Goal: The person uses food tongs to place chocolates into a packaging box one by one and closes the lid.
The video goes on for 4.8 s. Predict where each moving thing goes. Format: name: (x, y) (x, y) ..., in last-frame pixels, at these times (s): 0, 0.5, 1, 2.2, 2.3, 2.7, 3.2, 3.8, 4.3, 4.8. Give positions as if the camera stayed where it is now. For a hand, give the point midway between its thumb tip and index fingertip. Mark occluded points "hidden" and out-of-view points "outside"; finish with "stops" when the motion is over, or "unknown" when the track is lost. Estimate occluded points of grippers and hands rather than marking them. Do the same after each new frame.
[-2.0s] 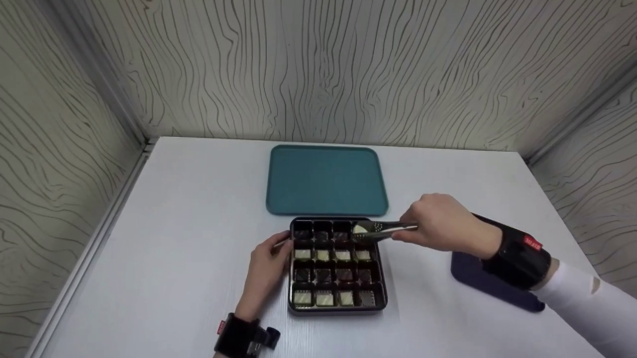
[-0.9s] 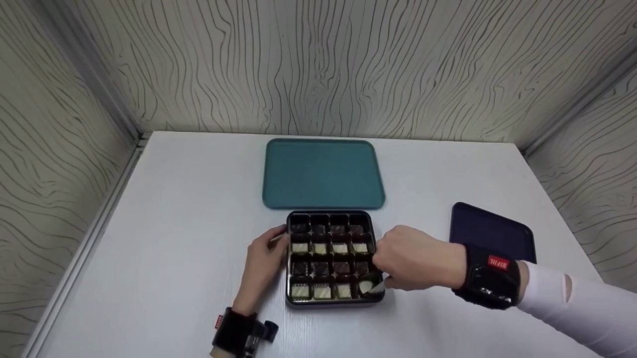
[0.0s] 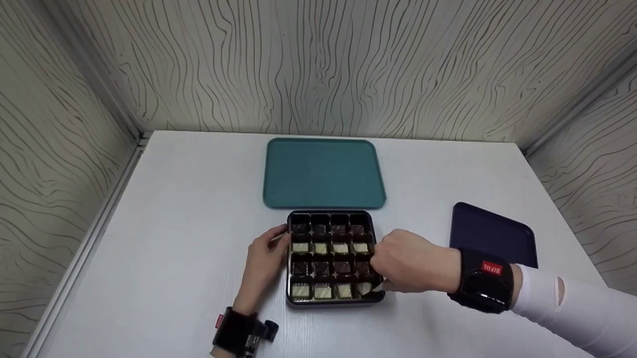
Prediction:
metal food tongs: (379, 285) (379, 287) (378, 288) (413, 180) (411, 181) (400, 180) (401, 184) (402, 189) stops
right hand: (398, 290) (398, 296) (399, 299) (427, 193) (425, 196) (415, 205) (411, 214) (433, 212) (529, 253) (543, 260)

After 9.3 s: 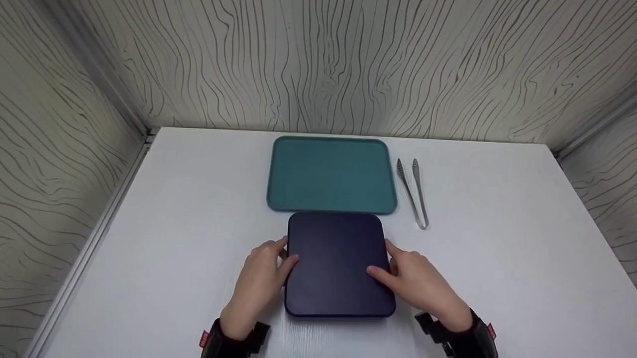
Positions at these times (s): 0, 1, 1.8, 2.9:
left hand: (301, 256) (303, 254) (316, 260) unknown
right hand: (382, 262) (379, 256) (366, 263) unknown

